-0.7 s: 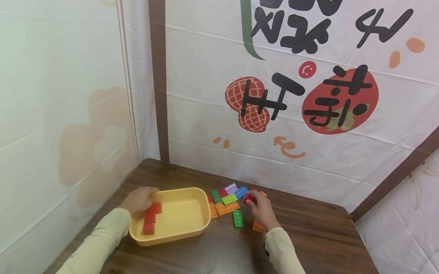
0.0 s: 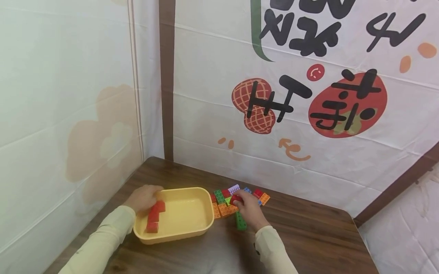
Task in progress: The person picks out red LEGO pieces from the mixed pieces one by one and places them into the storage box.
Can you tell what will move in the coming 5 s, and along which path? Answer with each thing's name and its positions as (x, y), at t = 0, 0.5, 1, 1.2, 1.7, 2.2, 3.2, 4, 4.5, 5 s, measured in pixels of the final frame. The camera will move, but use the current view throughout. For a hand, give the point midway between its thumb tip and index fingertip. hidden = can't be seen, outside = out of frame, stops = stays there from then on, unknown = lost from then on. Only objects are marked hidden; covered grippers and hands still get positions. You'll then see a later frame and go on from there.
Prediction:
red LEGO brick: (235, 200) (222, 200) (206, 202) (200, 203) (190, 203) (178, 207) (165, 212) (154, 218) (156, 220) (161, 219)
right hand: (223, 198) (211, 199) (198, 200) (193, 201) (185, 204) (175, 209) (166, 218) (156, 228) (155, 228) (153, 218)

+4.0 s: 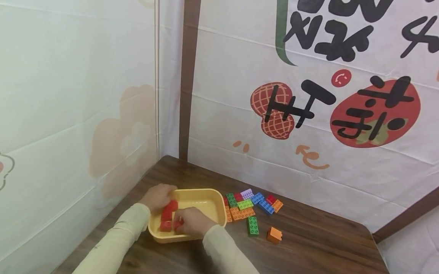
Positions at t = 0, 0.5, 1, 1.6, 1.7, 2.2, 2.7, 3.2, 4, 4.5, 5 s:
red LEGO brick: (178, 225) (180, 226) (186, 226) stops
red LEGO brick: (226, 202) (226, 202) (226, 202) (226, 202) (226, 202) (226, 202) (226, 202) (226, 198) (225, 192) (201, 199) (188, 209)
yellow plastic storage box: (187, 215) (187, 215) (187, 215) (187, 215) (187, 215) (180, 214) (172, 212) (171, 212) (179, 214) (186, 216) (188, 216)
left hand: (166, 193) (166, 193) (166, 194) (165, 193) (165, 193) (158, 191) (150, 190) (150, 191) (159, 192) (166, 194) (166, 194)
right hand: (168, 228) (168, 228) (166, 218) (182, 199) (185, 195) (211, 184) (208, 201) (206, 200) (213, 189) (190, 198) (178, 209)

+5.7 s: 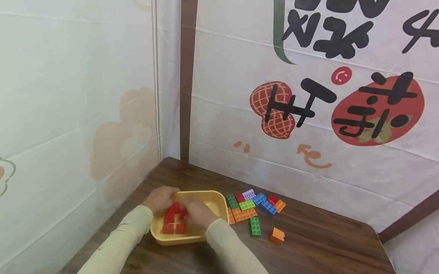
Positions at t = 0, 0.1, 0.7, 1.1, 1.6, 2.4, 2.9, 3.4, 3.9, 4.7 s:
red LEGO brick: (273, 200) (273, 200) (273, 200) (273, 200) (273, 200) hidden hidden hidden (265, 191) (262, 191)
right hand: (174, 215) (174, 215) (174, 219) (176, 213) (219, 187) (257, 196) (254, 197) (253, 196) (254, 193) (253, 190)

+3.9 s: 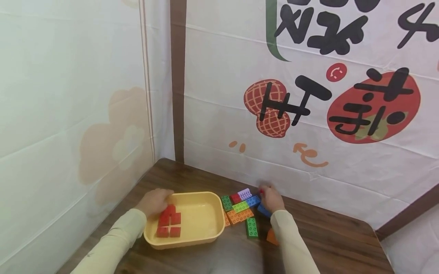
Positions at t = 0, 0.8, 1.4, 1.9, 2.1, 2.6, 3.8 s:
red LEGO brick: (261, 192) (258, 191) (244, 187) (229, 185) (223, 185) (206, 186) (185, 199)
right hand: (251, 193) (249, 190) (235, 187) (221, 186) (215, 184) (199, 185) (178, 199)

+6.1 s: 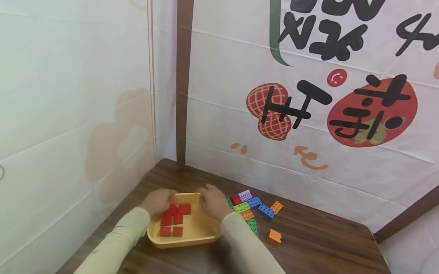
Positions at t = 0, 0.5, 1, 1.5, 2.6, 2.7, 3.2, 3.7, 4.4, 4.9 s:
red LEGO brick: (236, 199) hidden hidden hidden (231, 188) (228, 187) (215, 184) (199, 193) (191, 202) (191, 204)
left hand: (164, 198) (156, 198) stops
right hand: (190, 194) (221, 198) (224, 203) (223, 203) (219, 187) (217, 186) (204, 185) (190, 194) (183, 204) (184, 206)

